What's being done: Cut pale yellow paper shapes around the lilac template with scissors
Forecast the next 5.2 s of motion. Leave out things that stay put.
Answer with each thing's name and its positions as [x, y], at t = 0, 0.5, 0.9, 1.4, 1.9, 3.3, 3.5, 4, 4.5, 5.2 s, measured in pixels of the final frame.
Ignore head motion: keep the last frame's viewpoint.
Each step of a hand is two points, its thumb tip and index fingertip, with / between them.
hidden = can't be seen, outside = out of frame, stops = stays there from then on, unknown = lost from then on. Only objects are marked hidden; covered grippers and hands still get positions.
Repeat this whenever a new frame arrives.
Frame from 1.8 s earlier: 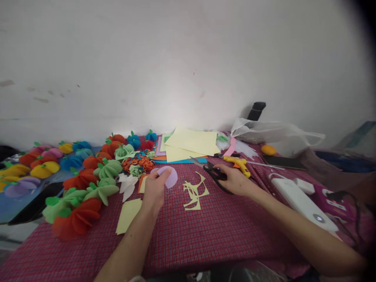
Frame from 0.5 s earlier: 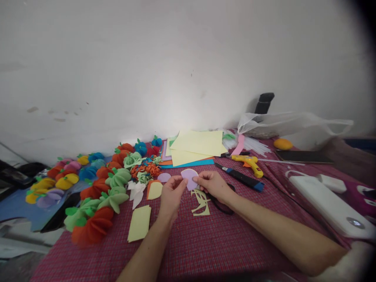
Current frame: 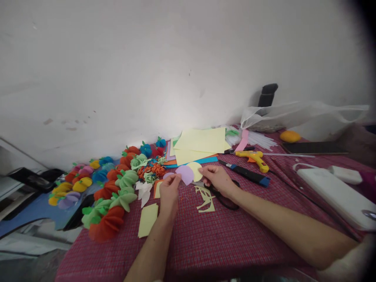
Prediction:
lilac paper template: [184, 175] [141, 194] [135, 205] [138, 211] [159, 213] [179, 215] [179, 216] [179, 216] [179, 200] [190, 177]
rounded pale yellow paper cutout: [195, 172] [194, 173] [184, 189] [159, 191] stops
pale yellow paper rectangle: hidden hidden hidden hidden hidden hidden hidden [149, 218] [149, 204] [187, 165]
left hand: [181, 175]/[181, 176] [138, 191]/[136, 191] [130, 207]/[129, 207] [132, 211]/[133, 210] [143, 216]/[146, 212] [152, 223]/[142, 218] [152, 224]/[142, 217] [150, 223]/[145, 222] [144, 214]/[145, 213] [184, 178]/[183, 176]
right hand: [200, 169]/[202, 177] [199, 175]/[202, 180] [189, 188]/[192, 192] [163, 187]/[168, 193] [165, 207]/[165, 210] [186, 207]/[183, 210] [186, 207]/[183, 210] [186, 208]/[183, 211] [185, 195]/[182, 197] [196, 173]/[196, 176]

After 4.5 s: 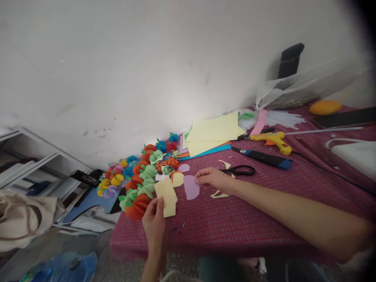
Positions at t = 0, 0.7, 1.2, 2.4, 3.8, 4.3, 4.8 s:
lilac paper template: [191, 187] [199, 166] [196, 170] [196, 195] [189, 182] [190, 176] [191, 182]
pale yellow paper rectangle: [166, 192] [196, 155] [194, 161] [191, 192] [188, 168] [186, 168] [186, 174]
pale yellow paper rectangle: hidden hidden hidden hidden [180, 173] [168, 176] [167, 205]
left hand: [162, 200]/[164, 199] [194, 167]/[194, 166] [188, 168]/[189, 169] [195, 187]/[196, 176] [183, 175]/[188, 178] [167, 177]/[168, 174] [166, 205]/[166, 208]
right hand: [196, 183]/[194, 185] [204, 161]/[206, 164] [202, 166]/[202, 169] [200, 188]/[200, 189] [195, 180]/[193, 179] [196, 175]/[196, 175] [196, 178]/[197, 180]

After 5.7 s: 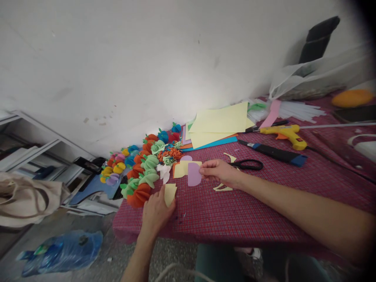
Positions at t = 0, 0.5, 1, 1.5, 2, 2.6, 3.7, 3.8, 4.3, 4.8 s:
stack of pale yellow paper rectangles: [170, 196] [172, 195] [172, 195] [169, 197] [168, 198] [168, 197] [174, 202] [175, 203] [175, 197] [174, 196]
left hand: [174, 198]/[165, 185] [169, 203]/[170, 183] [169, 203]/[172, 182] [171, 196]/[165, 192] [170, 200]/[164, 194] [171, 199]/[168, 193] [175, 190]/[176, 194] [178, 192]/[178, 195] [176, 214]/[174, 181] [175, 206]/[175, 182]

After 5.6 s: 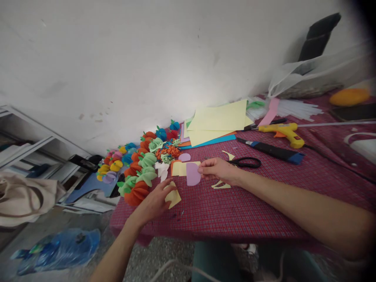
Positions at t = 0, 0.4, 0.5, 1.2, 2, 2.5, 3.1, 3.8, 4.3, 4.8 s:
lilac paper template: [193, 174] [193, 174] [193, 175] [194, 174] [194, 174] [193, 175] [190, 177] [195, 162] [192, 172] [189, 185]
pale yellow paper rectangle: hidden hidden hidden [154, 199] [164, 192] [170, 194] [187, 162] [193, 152] [191, 155] [186, 161]
stack of pale yellow paper rectangles: [173, 196] [173, 196] [173, 196] [163, 189] stops
left hand: [167, 201]/[178, 190] [168, 200]/[175, 192] [167, 201]/[175, 190] [152, 194]/[154, 196] [160, 191]/[158, 189] [166, 194]/[164, 189] [185, 167]/[186, 167] [190, 157]/[189, 159] [187, 154]/[188, 154] [191, 156]/[194, 158]
right hand: [199, 171]/[200, 172] [199, 171]/[199, 173] [198, 171]/[199, 173] [199, 171]/[200, 172] [199, 171]/[200, 172] [199, 172]/[200, 174] [197, 173]/[196, 174] [203, 161]/[201, 163] [202, 172]/[198, 173] [199, 182]/[196, 186]

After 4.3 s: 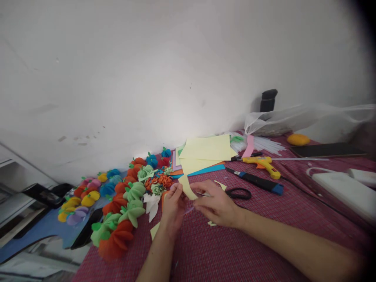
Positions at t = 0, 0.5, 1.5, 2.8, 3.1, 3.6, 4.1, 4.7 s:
lilac paper template: [189, 207] [187, 223] [194, 195] [196, 195] [197, 196] [197, 195] [200, 206] [193, 195]
pale yellow paper rectangle: hidden hidden [195, 193] [197, 194] [198, 194] [198, 193] [199, 201] [192, 192]
pale yellow paper rectangle: [187, 187] [183, 194] hidden hidden hidden hidden hidden hidden
left hand: [183, 185]/[184, 185] [187, 187]/[190, 190] [186, 188]/[188, 191] [190, 190]/[191, 192] [190, 190]/[192, 193] [194, 195]/[196, 203] [201, 207]/[201, 205] [196, 196]/[196, 194]
right hand: [200, 207]/[196, 208] [197, 220]/[194, 224] [200, 190]/[202, 194] [198, 190]/[201, 181] [199, 192]/[200, 181] [200, 191]/[201, 180] [201, 203]/[197, 190] [199, 194]/[198, 187]

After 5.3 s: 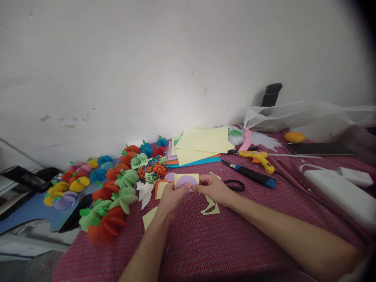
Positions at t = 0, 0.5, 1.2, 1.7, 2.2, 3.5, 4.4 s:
black-handled scissors: [229, 186] [229, 186] [216, 196] [207, 199] [182, 209] [179, 207] [182, 209]
lilac paper template: [186, 183] [182, 182] [171, 180] [164, 179] [161, 180] [162, 182] [166, 183]
pale yellow paper rectangle: [186, 180] [181, 180] [169, 180] [161, 178] [159, 179] [159, 182] [163, 182]
left hand: [191, 185]/[190, 182] [186, 182]/[186, 179] [175, 179]/[174, 174] [165, 177]/[165, 174] [162, 178]/[163, 174] [163, 179]/[166, 176] [168, 181]/[171, 177]
right hand: [194, 188]/[194, 191] [193, 188]/[196, 192] [236, 203]/[224, 187] [216, 208]/[209, 191] [195, 214]/[191, 194] [191, 212]/[188, 199] [196, 216]/[192, 198]

